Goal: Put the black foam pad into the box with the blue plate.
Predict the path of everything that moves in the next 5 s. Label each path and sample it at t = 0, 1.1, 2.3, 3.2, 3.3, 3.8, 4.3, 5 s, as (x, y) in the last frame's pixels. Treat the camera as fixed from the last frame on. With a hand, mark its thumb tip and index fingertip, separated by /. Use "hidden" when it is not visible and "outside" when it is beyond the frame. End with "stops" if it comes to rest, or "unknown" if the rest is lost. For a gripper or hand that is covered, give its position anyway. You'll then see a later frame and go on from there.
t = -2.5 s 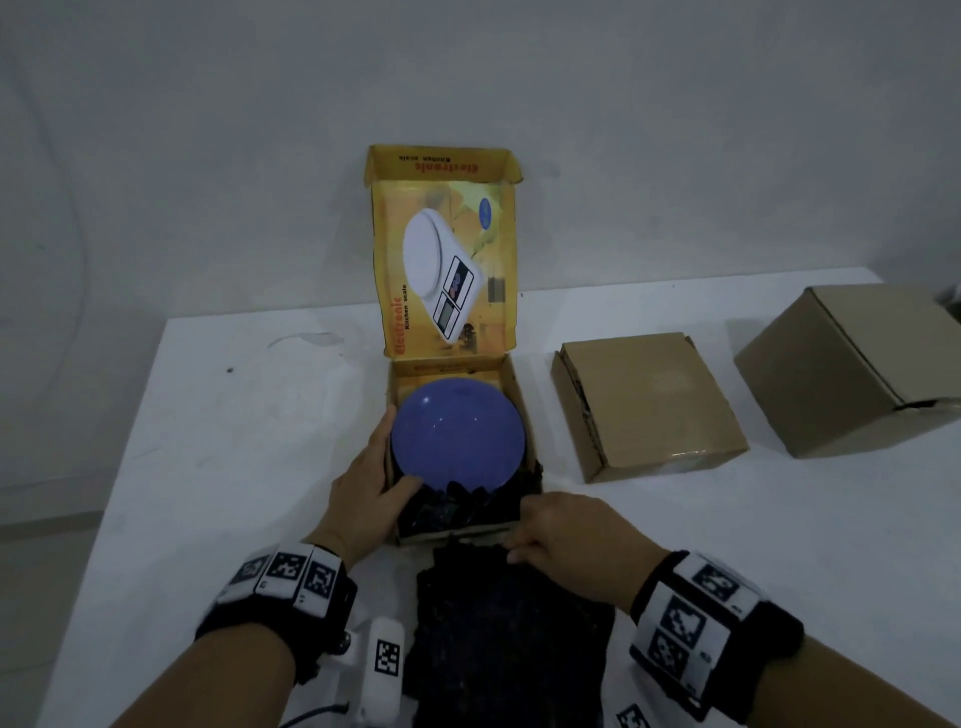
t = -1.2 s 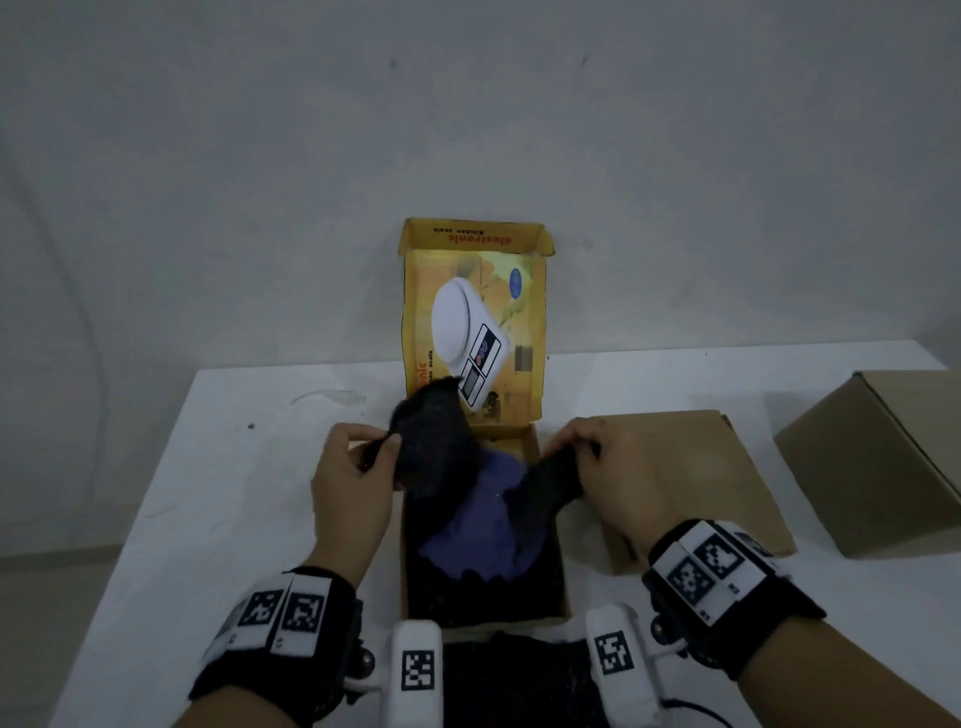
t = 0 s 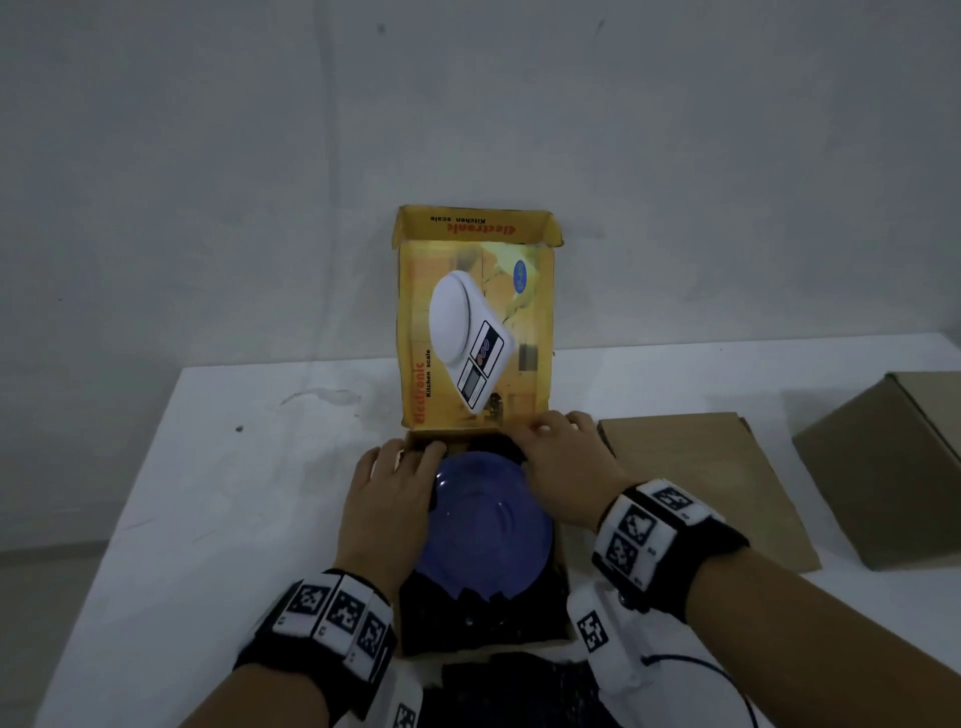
small black foam piece: (500, 447) (515, 450) (554, 538) (470, 451) (462, 451) (499, 443) (517, 453) (517, 453)
left hand: (417, 507)/(433, 465) (420, 460)/(429, 457) (411, 532)/(408, 476) (400, 529)/(404, 472) stops
right hand: (521, 461)/(502, 420) (540, 522)/(532, 461) (610, 561)/(585, 558) (471, 458)/(458, 446) (469, 473)/(452, 442) (459, 509)/(451, 489) (479, 603)/(466, 607) (492, 638)/(479, 624)

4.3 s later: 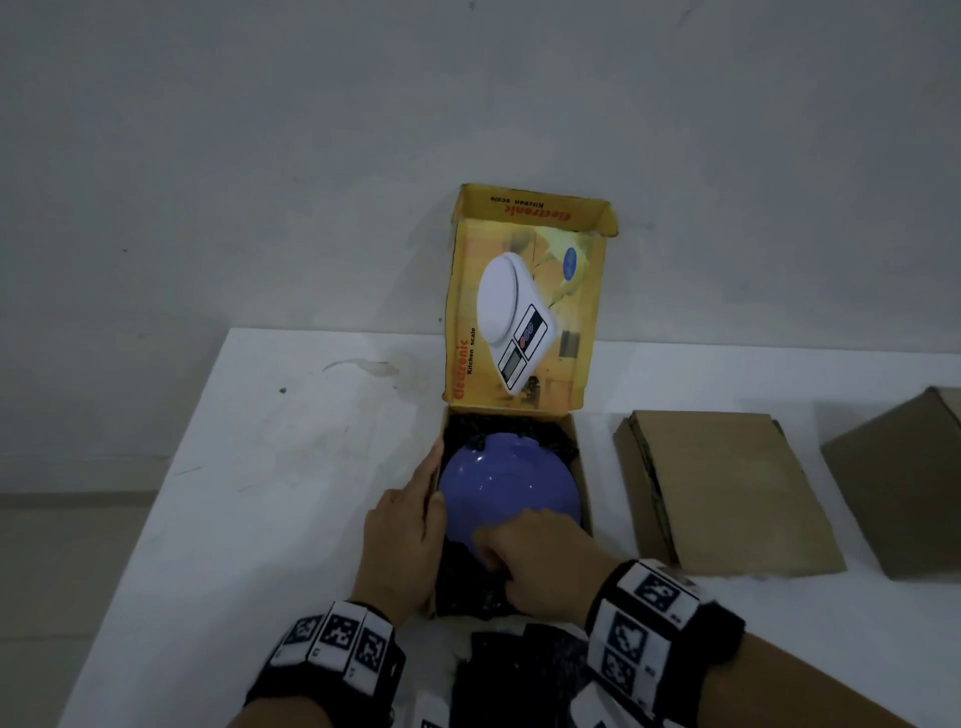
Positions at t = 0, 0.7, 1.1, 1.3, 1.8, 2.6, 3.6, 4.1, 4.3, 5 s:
ragged black foam pad: (518, 678) (518, 678) (518, 678) (518, 678) (518, 678) (518, 678) (576, 504) (527, 477) stops
right hand: (511, 571)/(500, 573) (524, 604)/(512, 590) (561, 582)/(560, 579) (576, 582)/(560, 597) (479, 579)/(472, 567) (573, 581)/(539, 541) (609, 503)/(622, 503) (521, 481)/(567, 400) (477, 524)/(509, 443) (495, 516)/(500, 449)

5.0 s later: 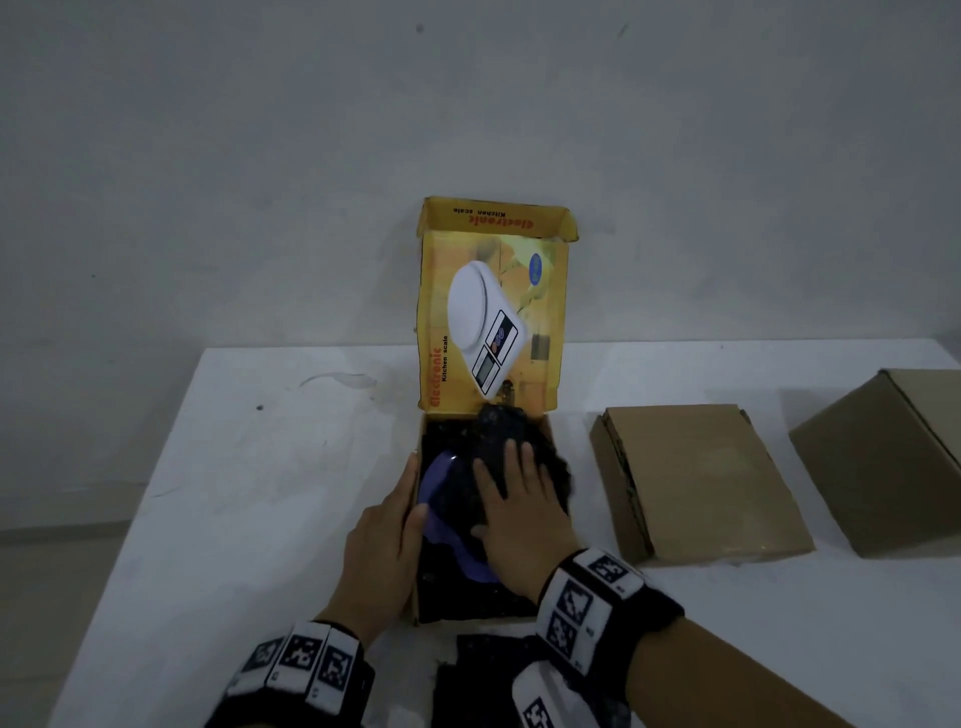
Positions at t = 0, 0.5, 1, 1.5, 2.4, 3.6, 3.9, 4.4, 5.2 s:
ragged black foam pad: (503, 473) (495, 482) (499, 504) (499, 504) hidden hidden hidden hidden hidden
black foam pad: (480, 683) (480, 683) outside (500, 631) (484, 513) hidden hidden hidden hidden
black foam pad: hidden hidden hidden (509, 722) (509, 722) (533, 526) (494, 513) (483, 508) (492, 511)
left hand: (424, 505)/(415, 451) (423, 504)/(414, 451) (422, 504)/(414, 450) (415, 500)/(415, 450) (430, 543)/(416, 453) (415, 490)/(426, 450) (431, 494)/(429, 453) (449, 547)/(422, 453) (451, 537)/(427, 455)
right hand: (474, 520)/(477, 453) (461, 532)/(441, 476) outside/(480, 680) (557, 558)/(553, 550) (439, 517)/(437, 462) (604, 498)/(608, 496) (547, 493)/(552, 473) (440, 564)/(477, 478) outside

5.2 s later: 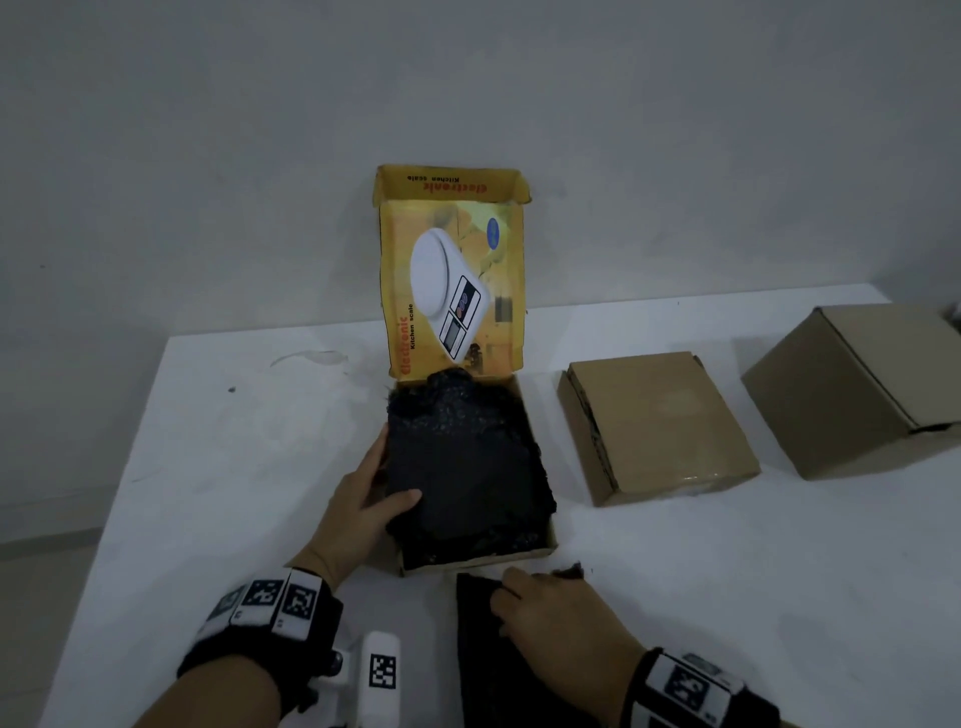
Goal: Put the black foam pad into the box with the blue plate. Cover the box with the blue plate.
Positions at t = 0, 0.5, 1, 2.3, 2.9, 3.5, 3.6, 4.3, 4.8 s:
cardboard box with yellow-lined lid: (458, 375) (458, 375) (458, 375) (458, 375) (461, 372) (466, 383) (466, 381) (476, 435) (477, 473)
black foam pad: (466, 462) (418, 466) hidden hidden hidden hidden hidden hidden hidden
black foam pad: (510, 653) (490, 458) (462, 456) (465, 455) (463, 461) (461, 466) (461, 466) (492, 569) (492, 569)
left hand: (428, 489)/(400, 418) (421, 479)/(397, 415) (389, 455)/(390, 420) (418, 481)/(387, 417) (392, 322)/(377, 299) (393, 320)/(416, 305) (388, 322)/(415, 305) (403, 351)/(428, 348) (424, 421)/(418, 381)
right hand: (551, 694)/(535, 664) (485, 365)/(480, 364) (418, 457)/(434, 404) (421, 516)/(436, 416) (422, 526)/(429, 428) (441, 460)/(471, 384) (441, 455)/(471, 384) (532, 380)/(500, 375) (553, 420)/(530, 436)

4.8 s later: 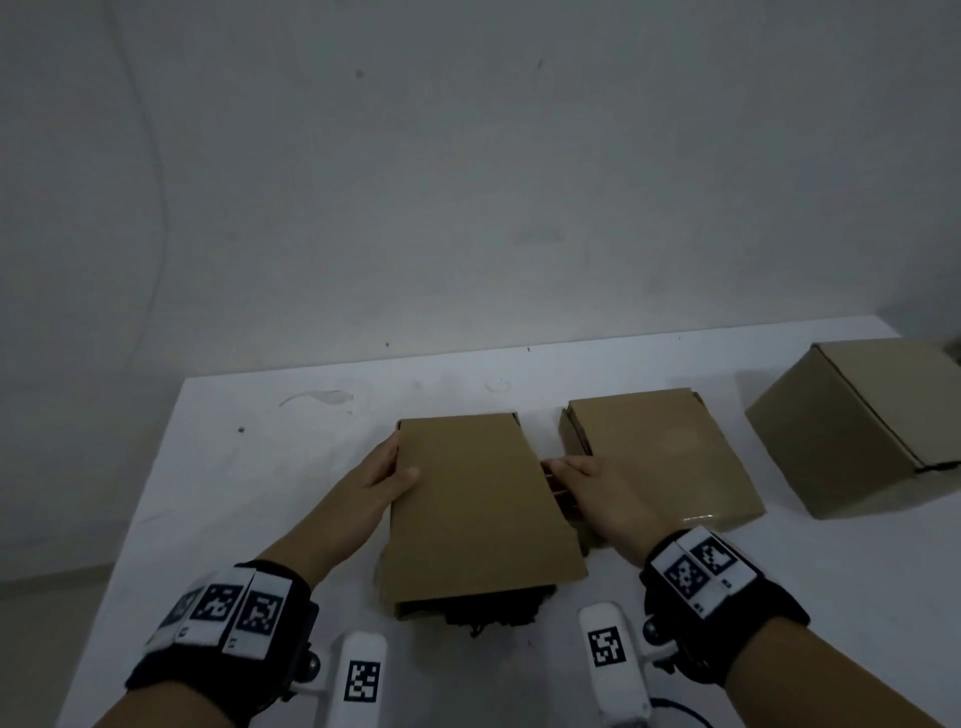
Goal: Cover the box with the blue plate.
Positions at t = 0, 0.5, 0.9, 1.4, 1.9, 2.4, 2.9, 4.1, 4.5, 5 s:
cardboard box with yellow-lined lid: (475, 513) (473, 518) (477, 519) (477, 532) (474, 527) (472, 526) (470, 532) (471, 533) (469, 531) (468, 522)
left hand: (420, 462)/(416, 422) (419, 481)/(409, 446) (442, 488)/(408, 446) (463, 544)/(409, 460) (466, 553)/(408, 461) (462, 559)/(406, 463) (461, 567)/(412, 461) (475, 591)/(418, 460) stops
right hand: (550, 459)/(528, 475) (564, 606)/(568, 625) (486, 667)/(489, 581) (591, 565)/(570, 553) (528, 526)/(540, 531) (528, 496)/(529, 504) (526, 534)/(552, 544) (549, 595)/(558, 582) (545, 616)/(564, 591) (551, 584)/(549, 560)

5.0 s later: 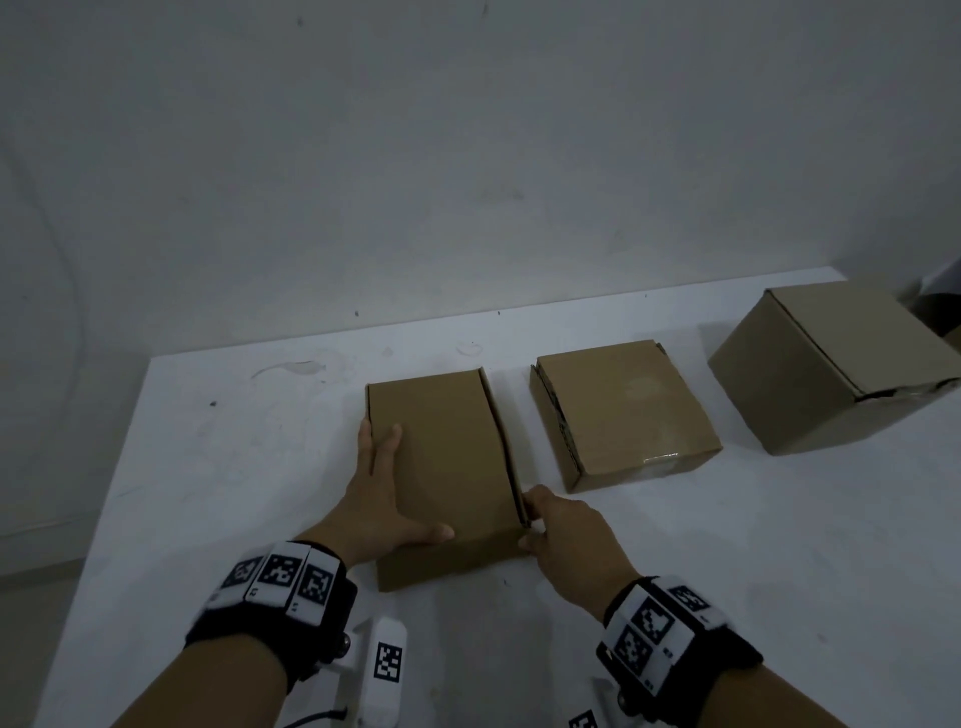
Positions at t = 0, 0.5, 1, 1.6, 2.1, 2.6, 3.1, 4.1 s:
left hand: (454, 537)/(392, 419) (363, 494)/(352, 470) (374, 559)/(370, 558) (376, 575)/(365, 550) (389, 583)/(364, 531) (394, 592)/(372, 543) (392, 567)/(373, 464) (391, 497)/(371, 440)
right hand: (525, 528)/(523, 507) (489, 563)/(456, 455) (441, 562)/(427, 472) (443, 564)/(427, 474) (443, 565)/(426, 472) (442, 565)/(427, 473) (443, 565)/(426, 474) (474, 548)/(482, 438)

